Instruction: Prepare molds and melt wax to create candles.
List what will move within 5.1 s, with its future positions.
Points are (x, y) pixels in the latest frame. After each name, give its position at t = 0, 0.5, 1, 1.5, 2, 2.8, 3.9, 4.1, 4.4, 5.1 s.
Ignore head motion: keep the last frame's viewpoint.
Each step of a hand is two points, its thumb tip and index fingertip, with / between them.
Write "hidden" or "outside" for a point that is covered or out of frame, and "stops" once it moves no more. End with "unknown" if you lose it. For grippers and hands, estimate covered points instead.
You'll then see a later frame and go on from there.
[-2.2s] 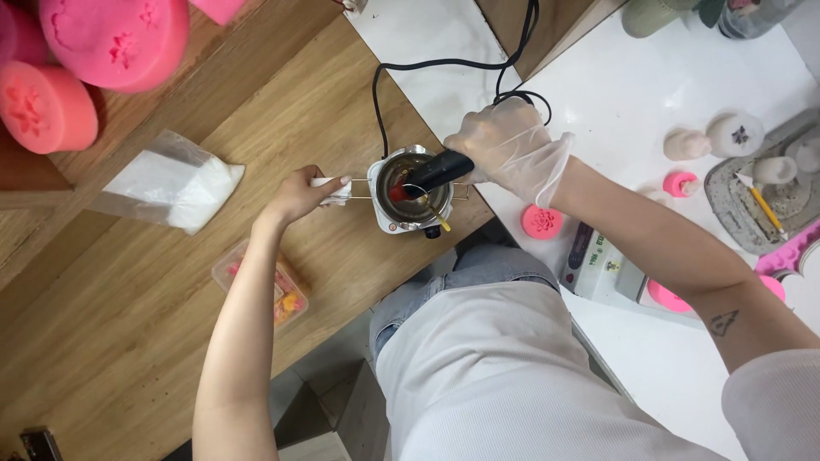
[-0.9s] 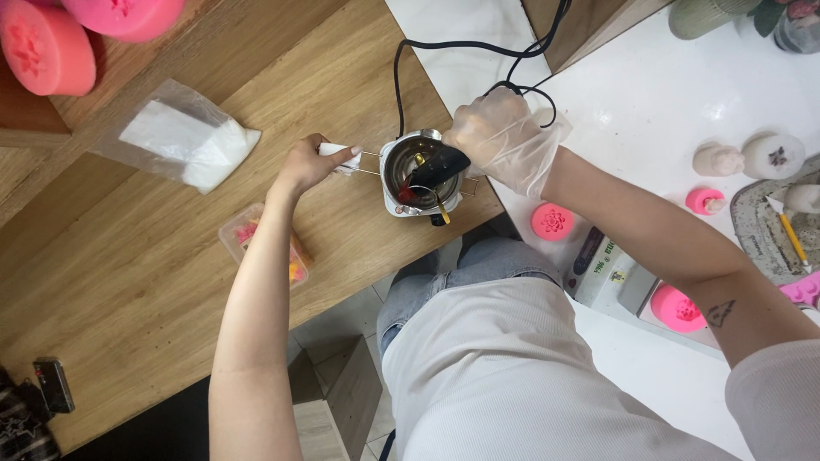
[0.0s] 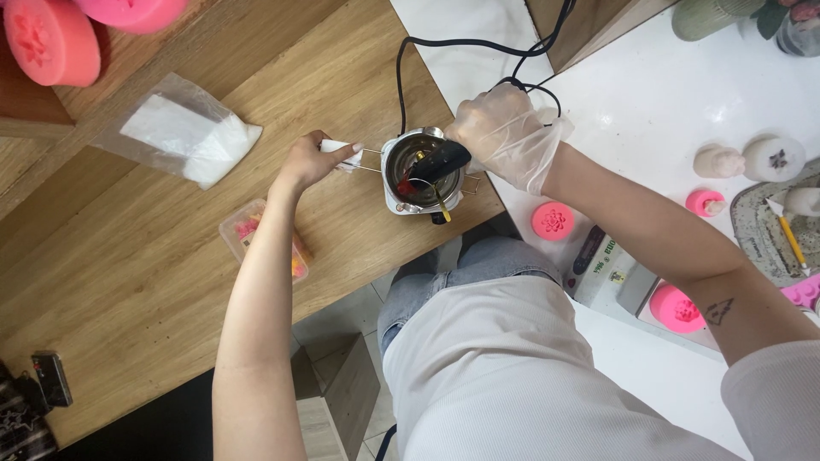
black heat gun with red nozzle: (447, 158) (452, 167) (452, 171) (445, 158) (445, 163) (488, 141) (516, 254) (516, 249) (512, 240) (517, 240)
steel melting pot with white handle: (423, 170) (419, 173) (418, 173) (418, 171) (421, 173) (415, 181) (473, 192) (479, 192) (482, 192) (487, 191)
left hand: (361, 149)/(332, 151) (358, 150)/(330, 148) (358, 148)/(331, 147) (359, 147)/(332, 148) (359, 147)/(331, 147) (344, 179)/(324, 190) (459, 265)/(476, 278) (467, 266)/(483, 277) (471, 264)/(487, 274) (477, 267)/(492, 277)
right hand: (469, 134)/(467, 140) (479, 160)/(479, 151) (483, 167)/(478, 155) (465, 157)/(468, 141) (471, 168)/(467, 147) (498, 171)/(512, 132) (516, 278)/(537, 244) (514, 275)/(533, 240) (506, 266)/(531, 229) (512, 269)/(533, 227)

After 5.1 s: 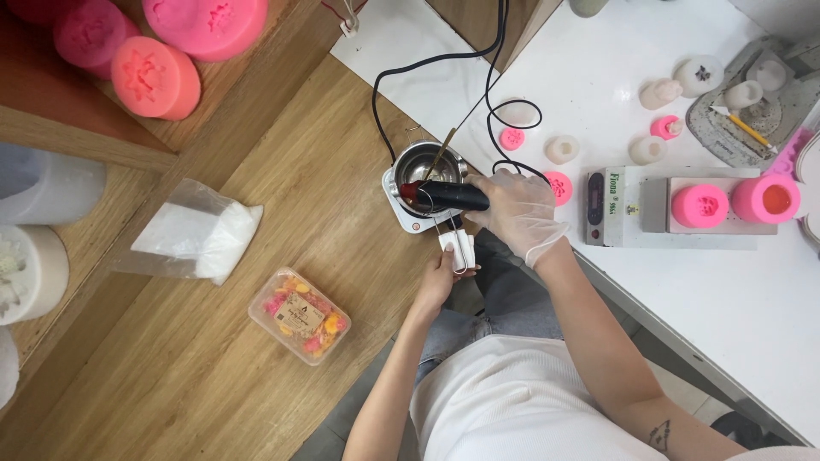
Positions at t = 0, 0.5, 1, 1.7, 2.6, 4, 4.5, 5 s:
black heat gun with red nozzle: (461, 196) (465, 201) (504, 194) (506, 200) (470, 156) (477, 149) (535, 89) (637, 85)
steel melting pot with white handle: (428, 178) (430, 190) (433, 184) (438, 182) (442, 183) (434, 197) (433, 191) (433, 185)
left hand: (447, 245)/(465, 250) (471, 247)/(491, 260) (476, 239)/(494, 247) (485, 232)/(501, 236) (429, 251)/(438, 264) (400, 258)/(404, 267) unknown
right hand: (468, 222)/(470, 180) (466, 223)/(485, 198) (511, 215)/(537, 201) (514, 224)/(550, 217) (494, 138)/(481, 139) (494, 162)/(480, 145) (552, 140)/(557, 96) (622, 145)/(663, 110)

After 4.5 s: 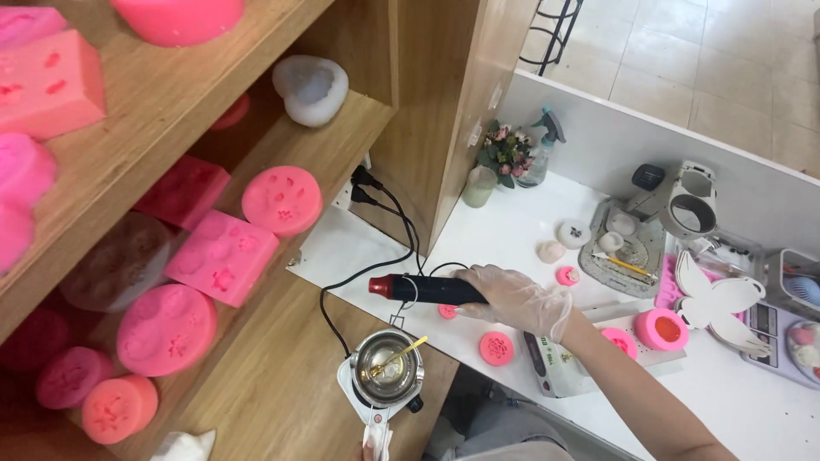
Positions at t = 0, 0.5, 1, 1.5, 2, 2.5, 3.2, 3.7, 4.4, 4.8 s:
black heat gun with red nozzle: (433, 289) (497, 283) (516, 275) (499, 235) (495, 216) (470, 219) stops
steel melting pot with white handle: (376, 355) (375, 347) (376, 349) (374, 354) (369, 357) (368, 361) (364, 373) (359, 377) stops
long gold spoon: (397, 356) (397, 356) (397, 356) (397, 356) (397, 356) (397, 356) (397, 356) (356, 380) stops
right hand: (459, 314)/(454, 279) (506, 315)/(525, 283) (520, 265)/(504, 273) (486, 228)/(484, 239) (477, 220)/(472, 225) (437, 266)/(445, 250) (429, 307)/(434, 282) (362, 359)/(361, 356) (364, 365)/(363, 367) (364, 359)/(364, 363)

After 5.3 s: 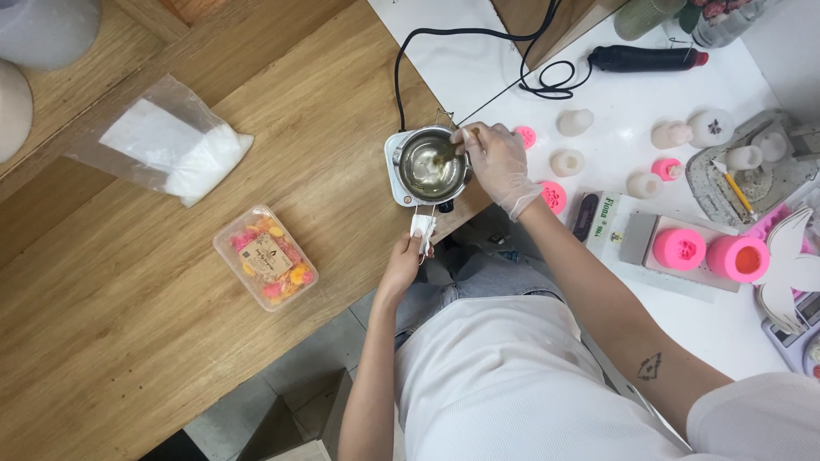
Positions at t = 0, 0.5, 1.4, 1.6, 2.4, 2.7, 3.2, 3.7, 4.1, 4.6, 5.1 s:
long gold spoon: (457, 145) (457, 141) (459, 140) (453, 145) (453, 144) (454, 140) (458, 151) (477, 147) (470, 189) (472, 178) (465, 189)
left hand: (418, 231)/(435, 237) (418, 231)/(435, 239) (417, 231)/(432, 239) (417, 232)/(433, 239) (419, 233)/(435, 240) (420, 232)/(436, 239) (420, 230)/(436, 238) (418, 228)/(434, 234) (420, 226)/(435, 232) (419, 212)/(432, 222) (402, 223)/(413, 232)
right hand: (461, 136)/(456, 143) (462, 135)/(456, 143) (471, 127)/(466, 134) (467, 133)/(462, 139) (461, 138)/(457, 144) (461, 137)/(457, 141) (469, 141)/(463, 147) (506, 142)/(495, 142) (491, 195)/(483, 179) (513, 187)/(516, 173) (528, 194)/(516, 187)

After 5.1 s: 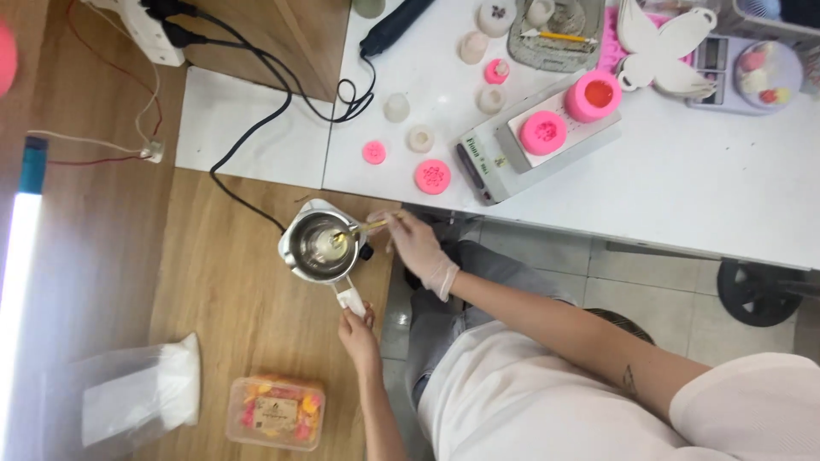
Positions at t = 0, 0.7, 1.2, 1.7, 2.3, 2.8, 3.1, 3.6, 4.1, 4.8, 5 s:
steel melting pot with white handle: (322, 246) (390, 203) (553, 112) (570, 101) (578, 101) (587, 103) (585, 103) (596, 106) (603, 108) (597, 104) (596, 99)
long gold spoon: (368, 227) (431, 196) (736, 95) (715, 102) (704, 108) (705, 108) (718, 103) (721, 91) (725, 88) (730, 91) (718, 101)
left hand: (348, 305)/(364, 300) (395, 280)/(420, 287) (538, 195)/(554, 215) (559, 177)/(571, 200) (564, 174)/(575, 199) (569, 173)/(577, 199) (568, 172)/(571, 189) (571, 178)/(579, 200) (577, 183)/(582, 194) (573, 179)/(582, 197) (571, 175)/(580, 192)
right hand: (388, 216)/(377, 217) (478, 175)/(454, 185) (813, 97)/(770, 100) (772, 100)/(735, 107) (753, 106)/(720, 111) (760, 100)/(726, 108) (778, 95)/(745, 103) (785, 78)/(748, 88) (773, 86)/(748, 92) (793, 85)/(756, 93) (776, 98)/(744, 104)

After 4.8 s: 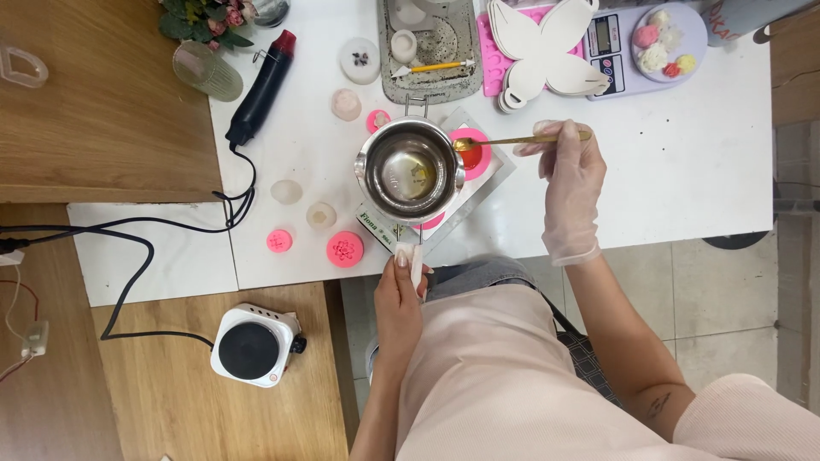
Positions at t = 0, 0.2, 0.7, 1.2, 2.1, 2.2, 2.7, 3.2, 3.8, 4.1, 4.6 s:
steel melting pot with white handle: (409, 170) (402, 169) (400, 170) (401, 171) (410, 164) (415, 164) (432, 160) (337, 193) (231, 340) (229, 356) (231, 353)
long gold spoon: (518, 140) (520, 143) (510, 151) (509, 150) (527, 138) (527, 137) (497, 157) (381, 184) (219, 342) (207, 372) (207, 383)
left hand: (402, 259)/(425, 266) (395, 259)/(419, 264) (394, 260)/(417, 262) (396, 259)/(416, 262) (401, 253)/(420, 254) (404, 253)/(423, 254) (413, 250)/(433, 258) (350, 286)/(380, 285) (280, 384)/(303, 369) (277, 399)/(300, 384) (275, 400)/(298, 386)
right hand: (569, 125)/(544, 134) (568, 132)/(547, 139) (552, 138)/(534, 145) (553, 133)/(530, 143) (583, 118)/(553, 130) (585, 116)/(555, 128) (555, 167)/(542, 171) (409, 181)/(396, 172) (216, 327)/(221, 329) (204, 360)/(211, 361) (190, 369)/(206, 368)

